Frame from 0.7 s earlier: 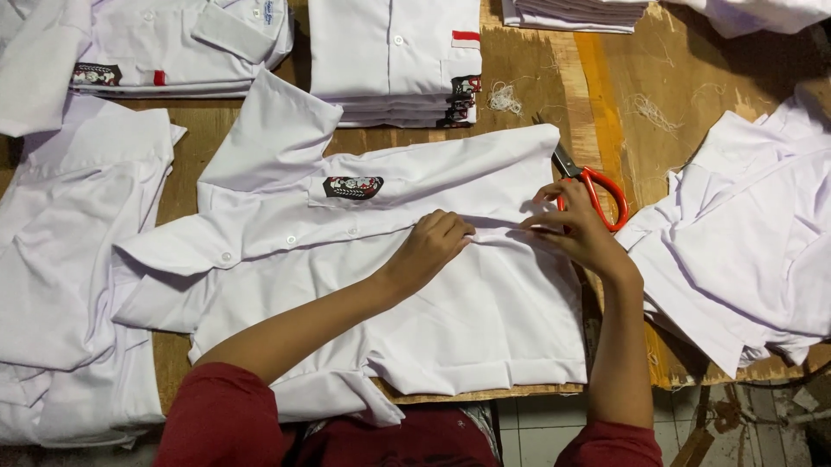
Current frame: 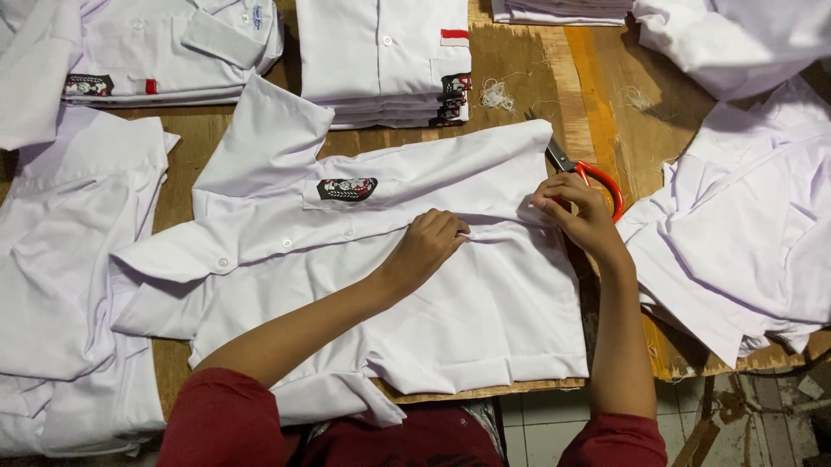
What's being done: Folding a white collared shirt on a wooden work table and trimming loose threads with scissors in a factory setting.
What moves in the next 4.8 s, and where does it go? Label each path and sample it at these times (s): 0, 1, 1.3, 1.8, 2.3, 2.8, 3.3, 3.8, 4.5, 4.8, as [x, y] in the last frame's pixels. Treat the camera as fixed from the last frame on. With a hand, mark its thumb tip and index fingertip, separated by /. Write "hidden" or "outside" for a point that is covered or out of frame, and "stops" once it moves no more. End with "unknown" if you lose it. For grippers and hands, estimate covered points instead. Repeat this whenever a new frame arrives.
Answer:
red-handled scissors: [579, 173] [579, 173] [579, 173] [579, 173] [579, 173] [579, 173] [579, 173] [568, 175] [614, 206] [601, 259]
left hand: [465, 238]/[463, 230] [467, 238]/[466, 234] [468, 238]/[465, 234] [466, 237]/[464, 232] [496, 224]/[494, 216] [508, 225]/[506, 219] [509, 222]/[507, 215] [508, 222]/[509, 220] [506, 215]/[506, 214] [502, 216]/[505, 211]
right hand: [535, 204]/[533, 201] [521, 222]/[518, 218] [515, 234]/[512, 224] [514, 229]/[513, 224] [518, 226]/[514, 216] [524, 223]/[517, 215] [523, 224]/[518, 216] [567, 198]/[592, 175] [600, 242]/[631, 211] [591, 295]/[620, 261]

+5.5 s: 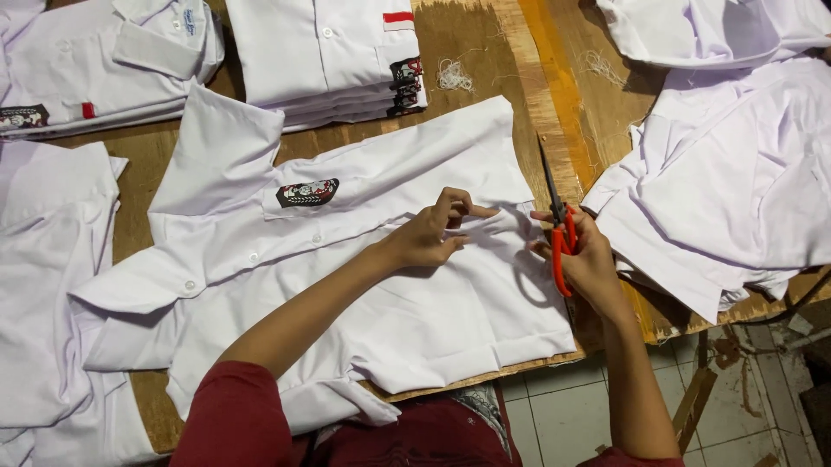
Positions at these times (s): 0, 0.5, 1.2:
red-handled scissors: [560, 222] [569, 197] [560, 162]
left hand: [465, 238]/[467, 213] [456, 183]/[455, 186] [441, 218]/[447, 202]
right hand: [519, 245]/[547, 223] [531, 214]/[557, 206] [555, 186]/[580, 168]

